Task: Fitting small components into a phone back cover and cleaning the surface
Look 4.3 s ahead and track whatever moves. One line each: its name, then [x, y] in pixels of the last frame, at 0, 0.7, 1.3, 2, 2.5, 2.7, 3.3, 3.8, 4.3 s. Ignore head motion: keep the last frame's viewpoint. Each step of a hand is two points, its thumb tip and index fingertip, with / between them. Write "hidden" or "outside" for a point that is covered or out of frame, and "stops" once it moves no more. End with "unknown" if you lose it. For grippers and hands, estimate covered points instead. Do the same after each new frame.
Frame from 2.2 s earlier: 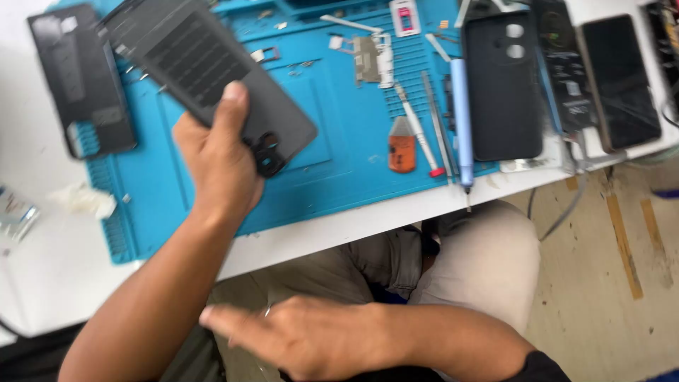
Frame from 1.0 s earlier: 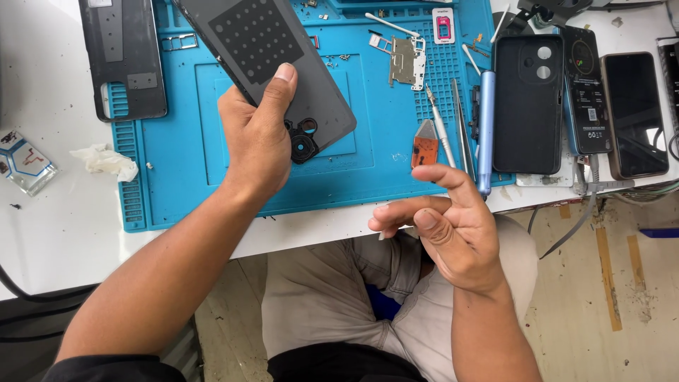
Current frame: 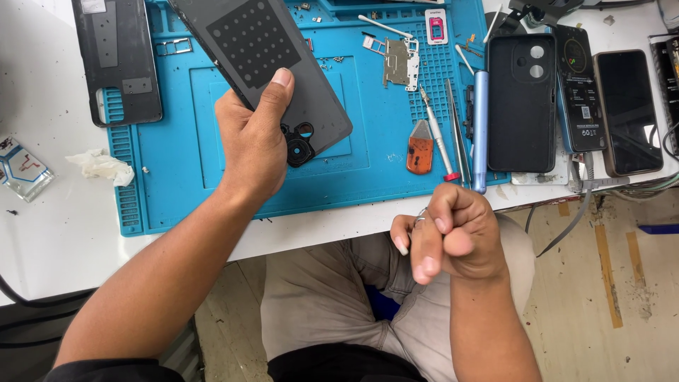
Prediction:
dark gray phone back cover with dotted black pad: [265, 66] [277, 68] [303, 77] stops
left hand: [285, 74]/[291, 94] [289, 75]/[305, 99] [317, 83]/[334, 107] [315, 80]/[331, 101] [319, 83]/[335, 106] stops
right hand: [455, 245]/[447, 229] [425, 206]/[415, 229] [443, 216]/[434, 208] [440, 210]/[438, 191] [447, 190]/[438, 171] [445, 196]/[435, 177] [436, 206]/[431, 186] [426, 206]/[429, 187] [432, 201]/[435, 191]

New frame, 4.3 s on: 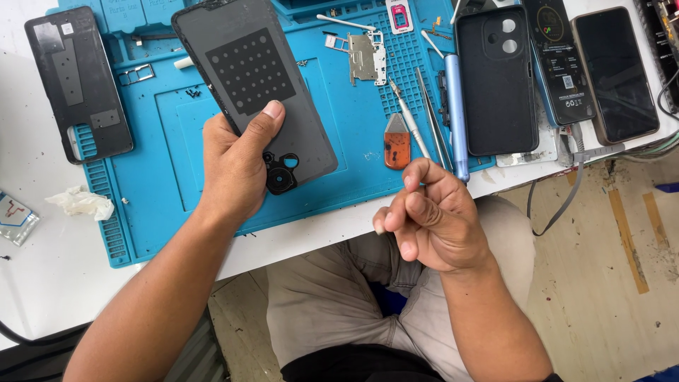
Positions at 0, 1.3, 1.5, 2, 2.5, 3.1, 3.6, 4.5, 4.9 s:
dark gray phone back cover with dotted black pad: [257, 93] hidden hidden hidden hidden [316, 140] [333, 172] [224, 138] [230, 155]
left hand: [278, 96]/[297, 119] [276, 111]/[251, 147] [275, 109]/[256, 145] [270, 109]/[264, 132] [280, 125]/[293, 135] [300, 144]/[316, 166] [259, 142]/[345, 192] [355, 166]/[356, 152] [353, 164]/[350, 155]
right hand: [411, 199]/[414, 188] [473, 211]/[468, 209] [374, 311]/[375, 297] [471, 231]/[466, 195] [393, 222]/[381, 197] [351, 222]/[356, 220] [420, 124]/[420, 116] [327, 170]/[322, 178] [329, 158]/[328, 168]

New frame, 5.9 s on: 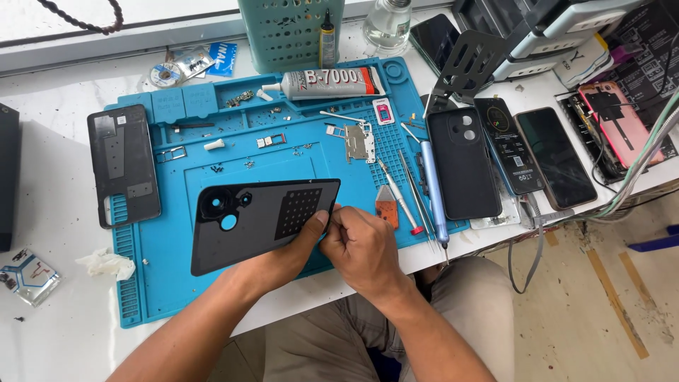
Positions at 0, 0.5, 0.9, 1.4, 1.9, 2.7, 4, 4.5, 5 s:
dark gray phone back cover with dotted black pad: [265, 222] [262, 189] [264, 189] [270, 190] [258, 183] [262, 183] [288, 214] [294, 216] [282, 195]
left hand: [340, 214]/[333, 221] [336, 203]/[339, 210] [328, 215]/[339, 193] [324, 216]/[336, 182] [317, 204]/[332, 191] [326, 198]/[332, 214] [326, 199]/[323, 223] [317, 201]/[334, 207] [322, 208]/[315, 237]
right hand: [336, 219]/[337, 237] [343, 231]/[342, 239] [352, 234]/[349, 242] [372, 229]/[362, 236] [392, 223]/[387, 240] [341, 211]/[337, 215] [339, 211]/[342, 223] [336, 211]/[348, 220] [345, 227]/[352, 234]

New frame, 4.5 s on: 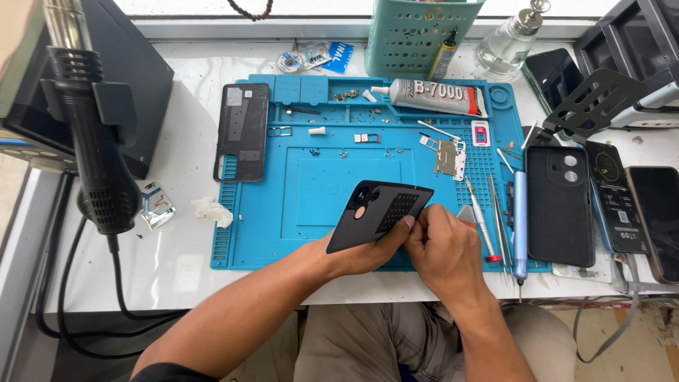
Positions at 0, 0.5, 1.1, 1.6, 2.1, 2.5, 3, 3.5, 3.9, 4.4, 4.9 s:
dark gray phone back cover with dotted black pad: [377, 214] [372, 192] [357, 176] [368, 206] [369, 210] [374, 213] [358, 178] [367, 185] [397, 193] [401, 187] [396, 183]
left hand: [406, 206]/[419, 215] [410, 214]/[396, 239] [415, 208]/[419, 215] [422, 216]/[421, 236] [420, 213]/[418, 235] [423, 212]/[417, 229] [409, 203]/[420, 223] [411, 210]/[420, 225] [410, 219]/[400, 234] [408, 218]/[408, 229] [414, 212]/[419, 225]
right hand: [417, 220]/[427, 231] [426, 237]/[429, 246] [433, 228]/[425, 242] [417, 224]/[416, 229] [419, 223]/[412, 231] [423, 221]/[419, 229] [430, 226]/[418, 232] [427, 223]/[422, 228] [432, 214]/[439, 227] [429, 212]/[432, 219] [435, 212]/[434, 218]

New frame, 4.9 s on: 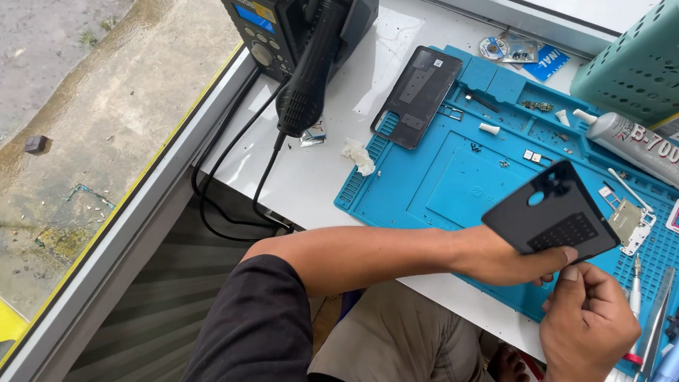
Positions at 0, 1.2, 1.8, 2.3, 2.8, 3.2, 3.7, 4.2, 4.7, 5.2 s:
dark gray phone back cover with dotted black pad: [552, 214] [547, 238] [550, 222] [548, 246] [543, 213] [529, 193] [533, 198] [536, 208] [533, 204] [527, 189]
left hand: [570, 254]/[561, 268] [570, 271]/[546, 273] [572, 268]/[553, 275] [568, 277]/[549, 274] [556, 260]/[538, 263] [551, 253]/[544, 271] [559, 260]/[553, 274] [567, 270]/[558, 281] [558, 270]/[552, 280] [551, 256]/[553, 267]
right hand: [576, 265]/[567, 270] [576, 281]/[567, 293] [578, 276]/[565, 285] [578, 280]/[570, 288] [559, 296]/[553, 292] [554, 291]/[545, 302] [581, 301]/[565, 304] [598, 311]/[583, 314] [620, 332]/[604, 318] [625, 335]/[584, 340]

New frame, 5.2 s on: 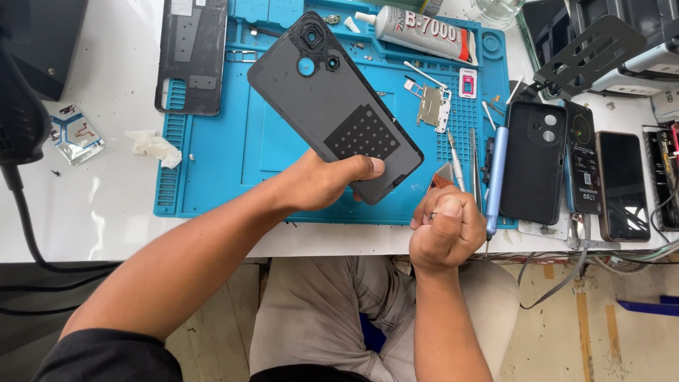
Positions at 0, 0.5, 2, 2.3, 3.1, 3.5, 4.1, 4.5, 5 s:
dark gray phone back cover with dotted black pad: [335, 109] [334, 110] [341, 138] [336, 123] [337, 135] [346, 149] [371, 136] [373, 126] [366, 128]
left hand: [378, 164]/[387, 172] [385, 161]/[391, 171] [390, 159]/[373, 186] [388, 150]/[379, 180] [392, 156]/[375, 181] [398, 160]/[377, 179] [386, 168]/[377, 170] [383, 166]/[378, 168] [381, 164]/[373, 178]
right hand: [452, 202]/[431, 221] [422, 179]/[411, 174] [422, 175]/[416, 177] [422, 172]/[411, 173] [405, 167]/[403, 166] [403, 170]/[393, 173] [409, 163]/[399, 166] [415, 166]/[405, 179] [403, 168]/[407, 165]

